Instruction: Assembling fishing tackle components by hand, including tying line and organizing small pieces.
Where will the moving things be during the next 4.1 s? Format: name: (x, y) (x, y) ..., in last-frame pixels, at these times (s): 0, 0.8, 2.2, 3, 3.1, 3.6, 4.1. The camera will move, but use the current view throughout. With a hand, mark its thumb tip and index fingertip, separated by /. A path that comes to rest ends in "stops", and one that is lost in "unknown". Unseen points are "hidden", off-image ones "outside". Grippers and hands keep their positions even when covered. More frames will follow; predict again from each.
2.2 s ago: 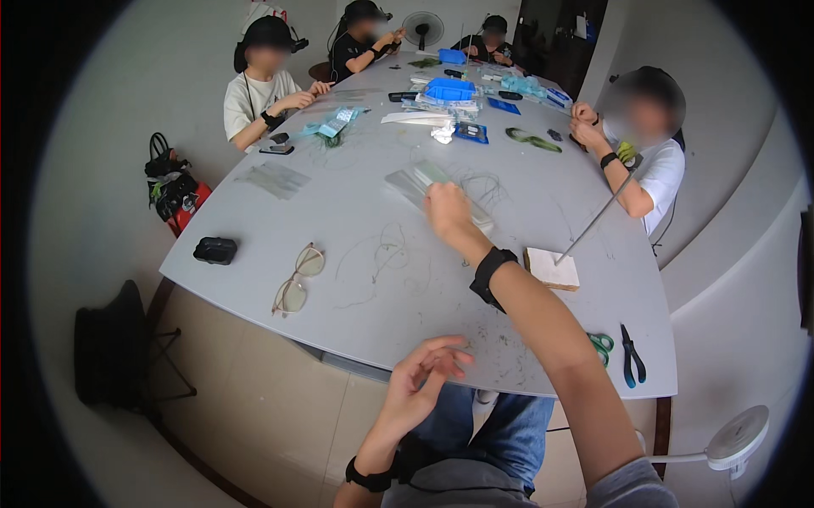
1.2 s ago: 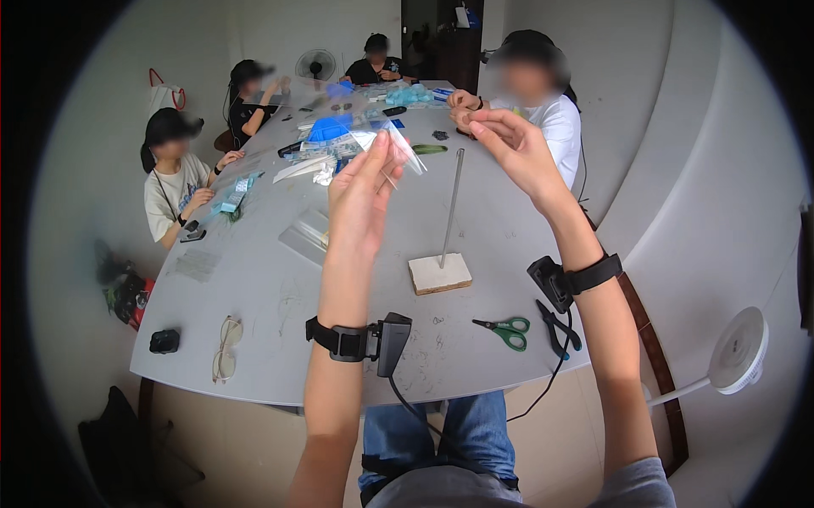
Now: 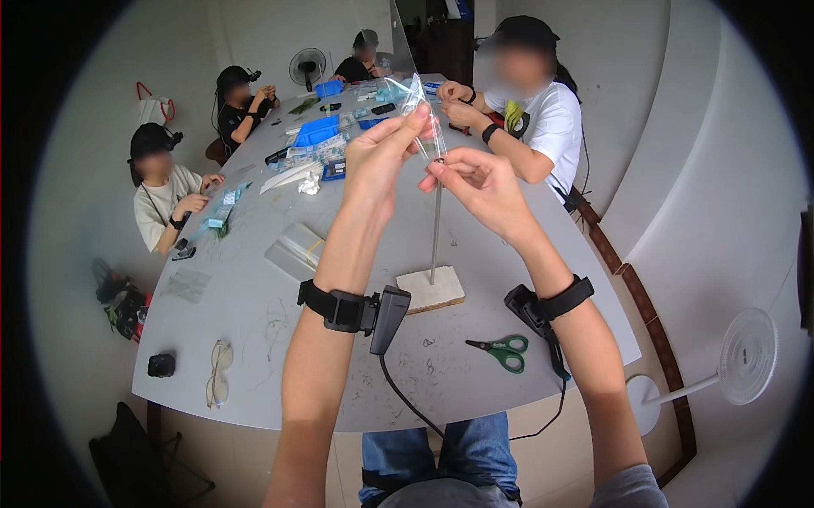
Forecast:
clear plastic sleeve: (415, 104) (439, 193) (418, 113) (264, 338) (228, 288) (189, 289) hidden
left hand: (425, 110)/(425, 117) (441, 173)/(444, 172) (407, 95)/(410, 89) (236, 357)/(233, 344) (256, 371)/(242, 358) (301, 387)/(276, 369) (271, 382)/(256, 368)
right hand: (434, 170)/(428, 173) (443, 223)/(447, 216) (486, 240)/(485, 231) (264, 341)/(267, 342) (225, 289)/(232, 293) (200, 291)/(204, 272) (161, 243)/(193, 192)

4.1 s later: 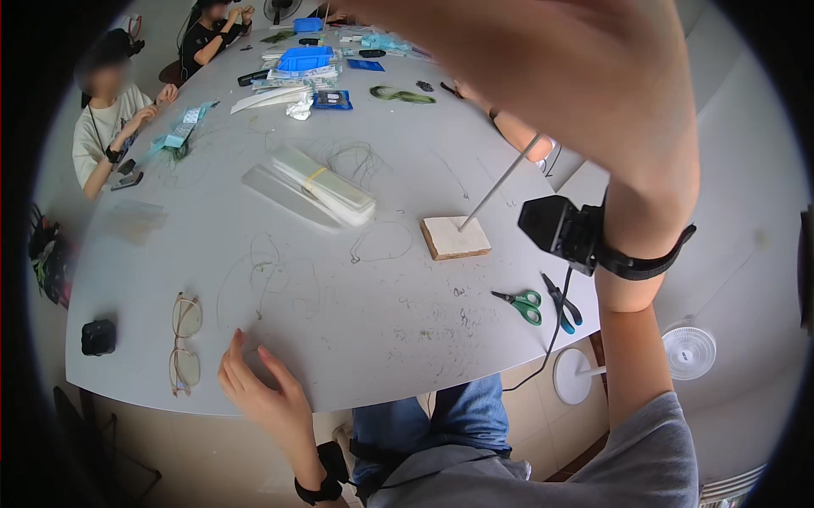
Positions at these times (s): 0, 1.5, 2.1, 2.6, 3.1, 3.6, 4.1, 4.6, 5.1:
green fishing line with hooks: hidden (578, 199) (515, 379) (483, 372) (480, 386) (491, 383) (492, 388) (527, 373) (514, 361)
left hand: (261, 354)/(239, 336) (305, 367)/(294, 345) (484, 366)/(488, 354) (482, 378)/(485, 361) (471, 384)/(477, 368) (471, 392)/(475, 401) (469, 414)/(478, 424) (525, 351)/(528, 383) (524, 338)/(537, 363)
right hand: outside (584, 209)/(580, 215) (530, 390)/(532, 388) (482, 401)/(483, 376) (484, 398)/(485, 391) (503, 376)/(504, 371) (508, 373)/(511, 367) (525, 379)/(509, 389) (516, 365)/(490, 394)

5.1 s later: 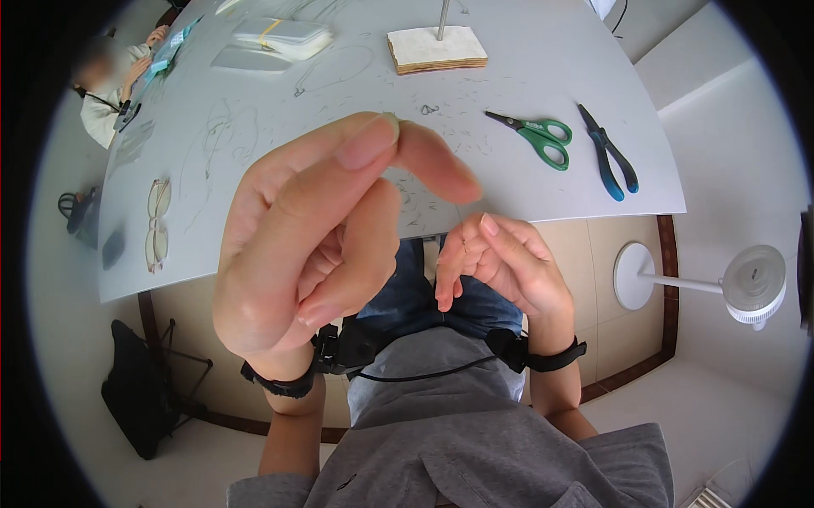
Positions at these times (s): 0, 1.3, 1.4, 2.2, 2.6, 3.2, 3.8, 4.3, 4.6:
green fishing line with hooks: (443, 193) (394, 294) (396, 302) (464, 280) (436, 269) (445, 274) (427, 267) (456, 275) (460, 280)
left hand: (346, 114)/(419, 183) (234, 253)/(409, 178) (211, 306)/(400, 165) (441, 273)/(444, 286) (388, 233)/(423, 214) (388, 235)/(434, 215) (332, 207)/(381, 155) (439, 275)/(447, 262) (439, 287)/(439, 290)
right hand: (491, 216)/(445, 256) (444, 275)/(442, 272) (449, 271)/(448, 266) (475, 295)/(487, 275) (478, 285)/(488, 270) (485, 287)/(495, 269) (479, 287)/(489, 268) (487, 305)/(485, 286) (492, 309)/(489, 290)

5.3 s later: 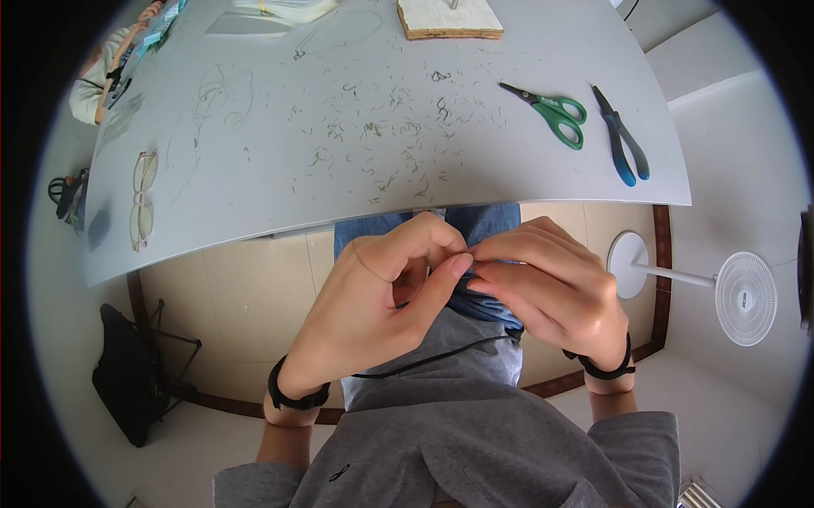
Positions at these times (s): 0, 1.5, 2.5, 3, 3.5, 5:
black and blue pliers: (619, 135) (619, 135) (619, 135) (619, 135) (619, 135) (490, 231)
green fishing line with hooks: (471, 263) (482, 281) (473, 264) (473, 259) (446, 234) (439, 225)
left hand: (454, 262)/(451, 269) (462, 298)/(473, 302) (457, 283)/(463, 272) (465, 277)/(467, 266) (435, 245)/(444, 251) (439, 235)/(446, 225)
right hand: (484, 292)/(498, 273) (495, 305)/(503, 276) (472, 269)/(494, 241) (474, 264)/(491, 245) (615, 145)/(639, 146) (495, 278)/(523, 264)

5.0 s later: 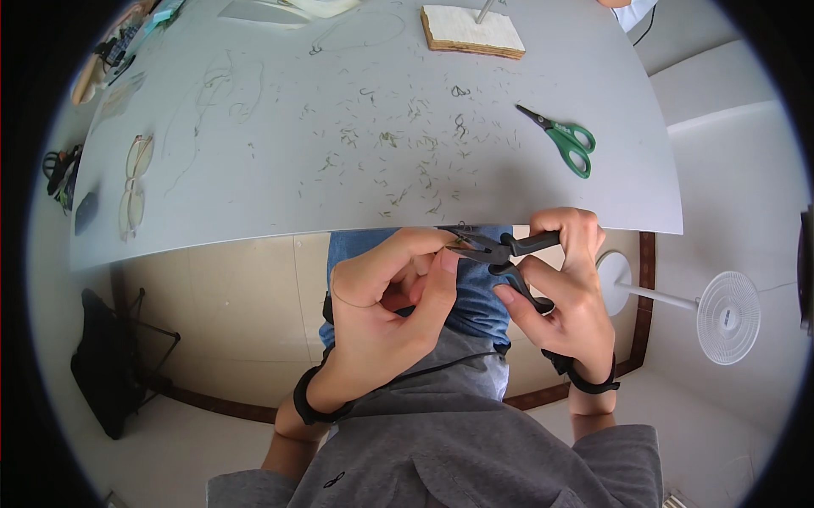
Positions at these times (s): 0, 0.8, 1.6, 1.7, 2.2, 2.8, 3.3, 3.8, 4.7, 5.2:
green-handled scissors: (563, 137) (563, 137) (563, 137) (563, 137) (561, 144) (551, 177) (513, 218) (516, 222) (528, 200) (520, 207)
black and blue pliers: (500, 255) (494, 246) (620, 163) (621, 160) (622, 168) stops
green fishing line with hooks: (453, 246) (445, 222) (413, 222) (414, 219) (420, 207) (439, 191) (448, 198) (454, 202) (454, 189) (452, 189)
left hand: (452, 257)/(460, 247) (440, 244)/(448, 238) (410, 234)/(422, 244) (409, 231)/(421, 241) (416, 219)/(428, 226) (431, 207)/(444, 207) (438, 218)/(449, 214) (443, 224)/(456, 216) (447, 207)/(452, 209) (444, 208)/(451, 207)
right hand: (498, 300)/(526, 287) (489, 277)/(520, 275) (621, 170)/(632, 178) (614, 163)/(623, 154) (582, 170)/(591, 157) (533, 226)/(576, 161) (514, 265)/(543, 213) (519, 264)/(549, 220) (529, 236)/(554, 212) (524, 252)/(555, 202)

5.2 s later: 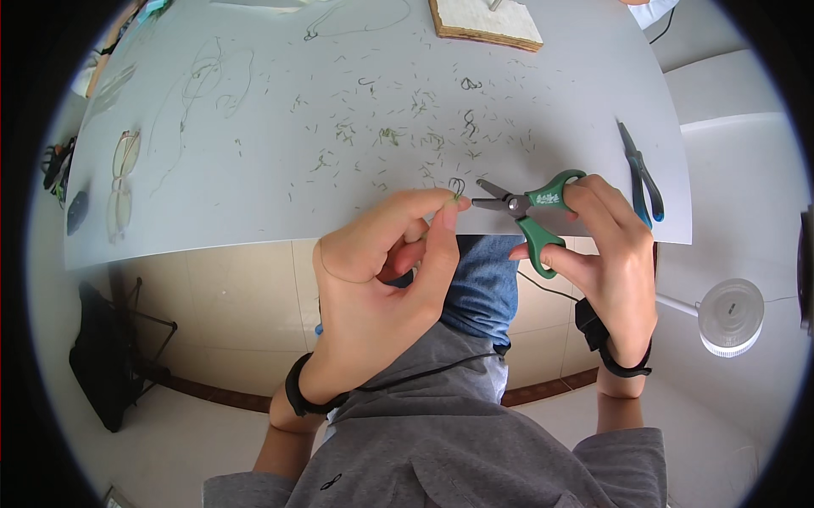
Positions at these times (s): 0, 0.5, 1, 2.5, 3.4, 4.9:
green-handled scissors: (530, 212) (525, 215) (523, 214) (579, 149) stops
green fishing line with hooks: (457, 190) (460, 193) (457, 190) (496, 253) (519, 252) hidden
left hand: (448, 212)/(455, 210) (450, 216)/(455, 209) (445, 217)/(454, 206) (475, 267)/(495, 264) (449, 244)/(470, 189) outside
right hand: (532, 259)/(568, 206) (533, 260)/(568, 215) (535, 254)/(567, 221) (514, 252)/(511, 223) (529, 250)/(538, 239) unknown

